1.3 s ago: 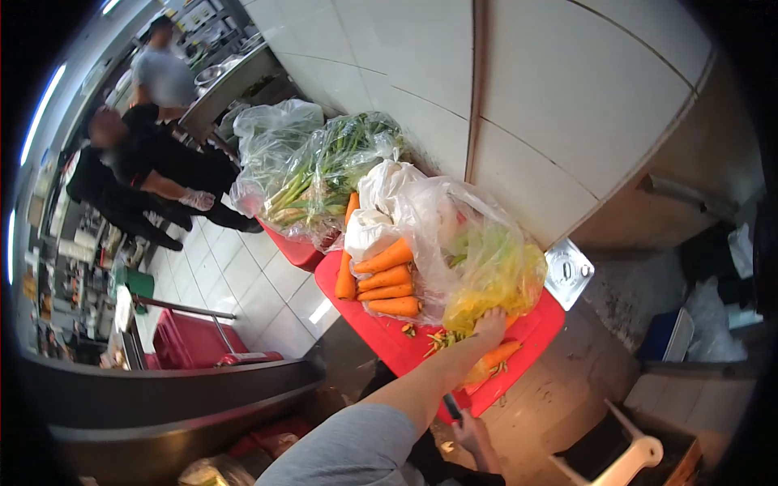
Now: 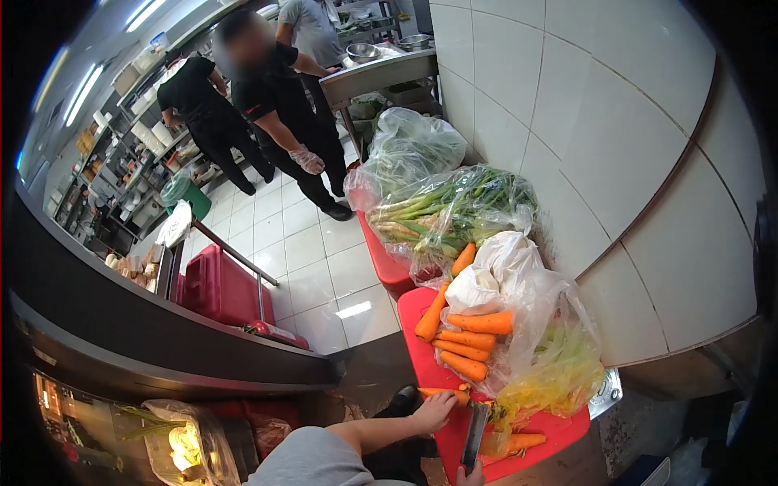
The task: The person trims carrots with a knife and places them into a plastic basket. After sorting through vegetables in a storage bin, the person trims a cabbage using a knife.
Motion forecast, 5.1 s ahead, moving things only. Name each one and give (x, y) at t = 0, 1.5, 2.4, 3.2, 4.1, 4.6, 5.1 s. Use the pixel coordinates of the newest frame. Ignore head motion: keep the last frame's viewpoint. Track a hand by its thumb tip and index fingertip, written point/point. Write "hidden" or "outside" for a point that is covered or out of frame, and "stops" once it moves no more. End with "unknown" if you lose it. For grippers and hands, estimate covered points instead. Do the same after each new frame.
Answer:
cleaver knife: (475, 435) (463, 421) (466, 416) (470, 415) (471, 418) (484, 452) (506, 484)
short tapered carrot: (442, 395) (455, 400) (449, 400) (446, 392) (421, 298) (415, 294) (427, 308)
left hand: (447, 417)/(457, 398) (443, 412)/(455, 392) (446, 406)/(458, 396) (438, 402)/(447, 382) (426, 305)/(410, 292) (417, 306)/(406, 287) (432, 323)/(428, 309)
right hand: (461, 468)/(472, 456) (456, 446)/(459, 453) (454, 436)/(468, 422) (461, 439)/(471, 435) (464, 443)/(474, 437) (470, 475)/(480, 470) outside

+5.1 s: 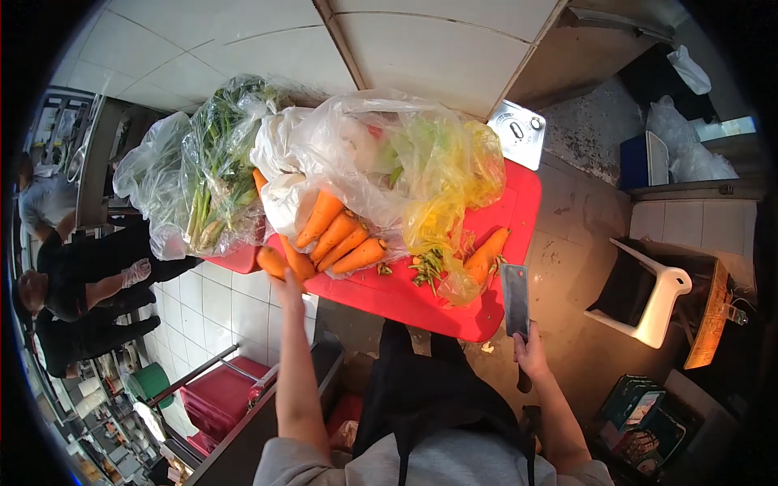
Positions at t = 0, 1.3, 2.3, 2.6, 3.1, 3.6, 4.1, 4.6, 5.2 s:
cleaver knife: (517, 306) (468, 303) (433, 304) (423, 297) (435, 282) (469, 258) (457, 289) stops
short tapered carrot: (274, 264) (403, 227) stops
thick carrot: (485, 256) (393, 288) (395, 299) (395, 298) (388, 319) (356, 382) (410, 346) (440, 337) (431, 271)
left hand: (291, 267)/(279, 259) (383, 288)/(385, 284) (405, 310)/(393, 280) (406, 311)/(394, 281) (401, 332)/(389, 307) (362, 369)/(357, 363) (412, 355)/(396, 323) (349, 378)/(348, 369) (357, 403)/(354, 397)
right hand: (515, 336)/(521, 324) (486, 331)/(489, 321) (455, 336)/(458, 327) (443, 327)/(447, 319) (455, 308)/(451, 293) (458, 282)/(471, 255) (414, 367)/(410, 342) (451, 365)/(450, 346) (428, 295)/(441, 279)

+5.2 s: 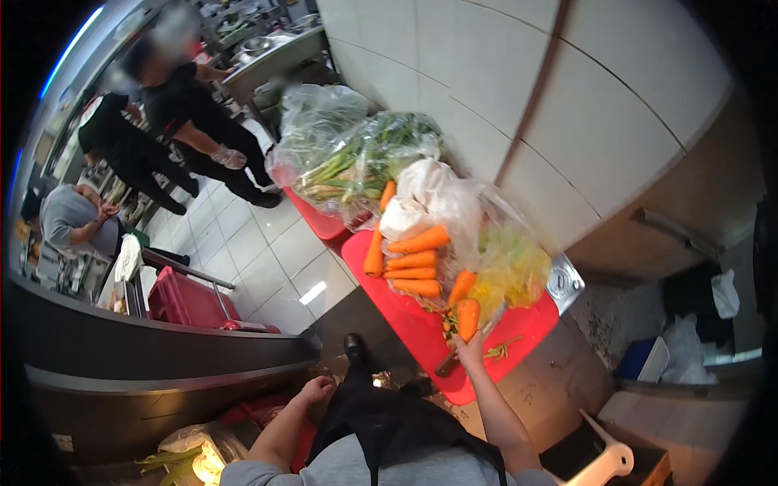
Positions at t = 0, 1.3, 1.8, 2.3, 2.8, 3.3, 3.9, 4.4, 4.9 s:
left hand: (329, 387)/(329, 382) (246, 290)/(249, 288) (240, 314)/(241, 318) (209, 120)/(211, 108) (286, 47)/(286, 33) stops
right hand: (454, 334)/(467, 330) (360, 250)/(369, 248) (235, 185)/(237, 183) (270, 159)/(279, 162) (278, 85)/(278, 88) (295, 72)/(297, 76) (295, 75)/(298, 78) (300, 80)/(305, 81) (301, 88)/(308, 88)

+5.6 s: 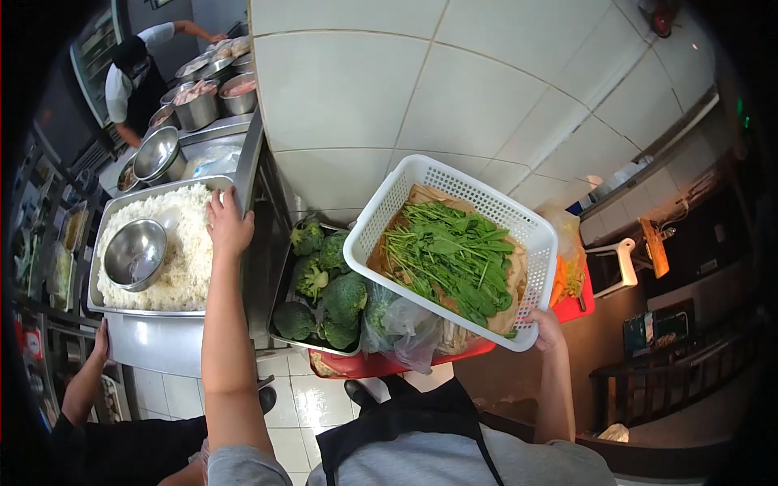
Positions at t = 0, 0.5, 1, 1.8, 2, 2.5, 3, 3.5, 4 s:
white basket of leafy greens: (452, 252) (587, 205) (472, 258) (426, 263) stops
small white perforated basket: hidden hidden hidden hidden hidden (241, 223) (241, 223) (241, 229) (262, 227)
right hand: (527, 319)/(523, 298) (613, 329)/(602, 306) (490, 338)/(489, 330) (290, 320)/(284, 323) (257, 280)/(256, 275) (229, 305)/(219, 289) (227, 262)/(227, 254) (226, 256)/(237, 240) (263, 248)/(269, 232)

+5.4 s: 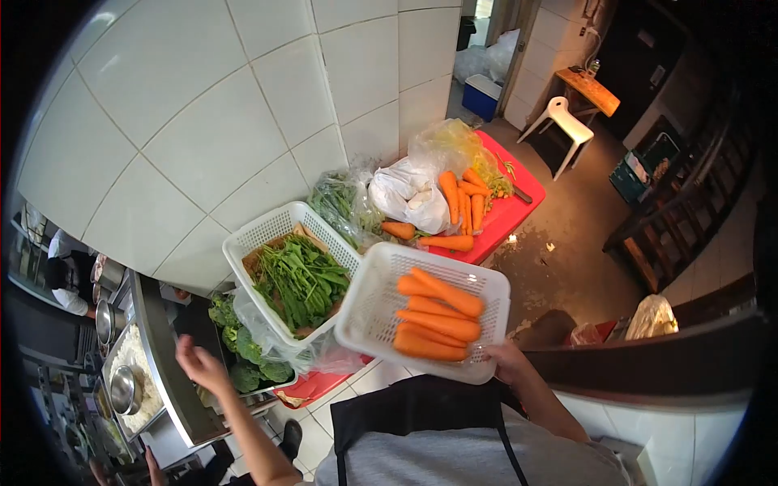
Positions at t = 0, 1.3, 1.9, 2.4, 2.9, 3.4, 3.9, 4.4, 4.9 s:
small white perforated basket: (423, 311) (500, 237) (522, 161) (514, 141) (507, 162) stops
peeled carrot: (438, 324) (507, 232) (531, 161) (514, 153) (514, 153) (509, 156) (474, 147) (441, 164) (441, 166)
large peeled carrot: (449, 293) (501, 186) (541, 130) (532, 112) (532, 112) (526, 131) (504, 102) (454, 144) (448, 155)
pair of peeled carrots: (430, 341) (517, 245) (525, 167) (508, 161) stops
pair of slim peeled carrots: (425, 298) (497, 221) (530, 144) (518, 142) (518, 142) (518, 142) (518, 142) (518, 142) (510, 152)
left hand: (197, 349)/(186, 338) (475, 233)/(475, 227) (489, 201)/(492, 196) (526, 157)/(524, 149) (502, 159)/(491, 155) (507, 148)/(496, 144) (463, 129)/(456, 131) (448, 159)/(433, 152) (500, 149)/(491, 142)
right hand: (483, 354)/(475, 340) (541, 236)/(531, 234) (547, 181)/(545, 177) (541, 172)/(541, 177) (501, 145)/(493, 139) (509, 155)/(498, 149) (501, 122)/(485, 116) (448, 149)/(435, 140) (512, 162)/(505, 151)

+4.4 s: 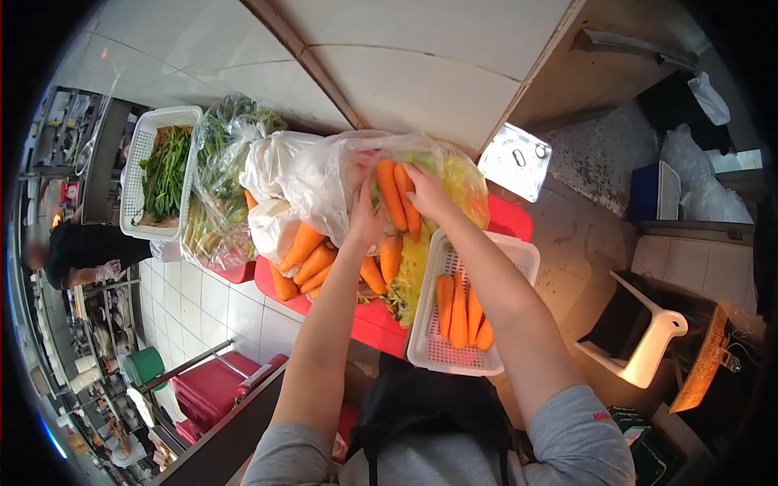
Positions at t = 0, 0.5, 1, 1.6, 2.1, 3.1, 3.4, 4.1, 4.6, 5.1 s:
cleaver knife: hidden hidden hidden hidden hidden hidden hidden (391, 333) (410, 390) (444, 450)
long carrot: (282, 282) (282, 282) (282, 282) (282, 282) (282, 282) (282, 282) (276, 277) (271, 301) hidden hidden
pair of peeled carrots: (451, 307) (451, 308) (451, 303) (388, 219) (381, 205) (379, 199) (379, 199) (379, 199) hidden hidden
pair of slim peeled carrots: (480, 320) (484, 306) (477, 316) (445, 230) (438, 189) (445, 193) (445, 193) (445, 193) hidden hidden
left hand: (377, 204)/(367, 175) (438, 293)/(440, 270) (466, 326)/(439, 305) (409, 248)/(388, 207) (383, 216)/(370, 195) (340, 324)/(336, 313) (281, 277)/(271, 259) (285, 301)/(284, 294) (403, 358)/(410, 347) (473, 439)/(486, 433)
right hand: (408, 192)/(406, 162) (474, 312)/(496, 290) (463, 310)/(484, 295) (441, 211)/(439, 193) (423, 184)/(437, 168) (386, 400)/(390, 377) (387, 352)/(416, 337) (357, 362)/(372, 357) (392, 437)/(395, 435) (424, 459)/(429, 452)

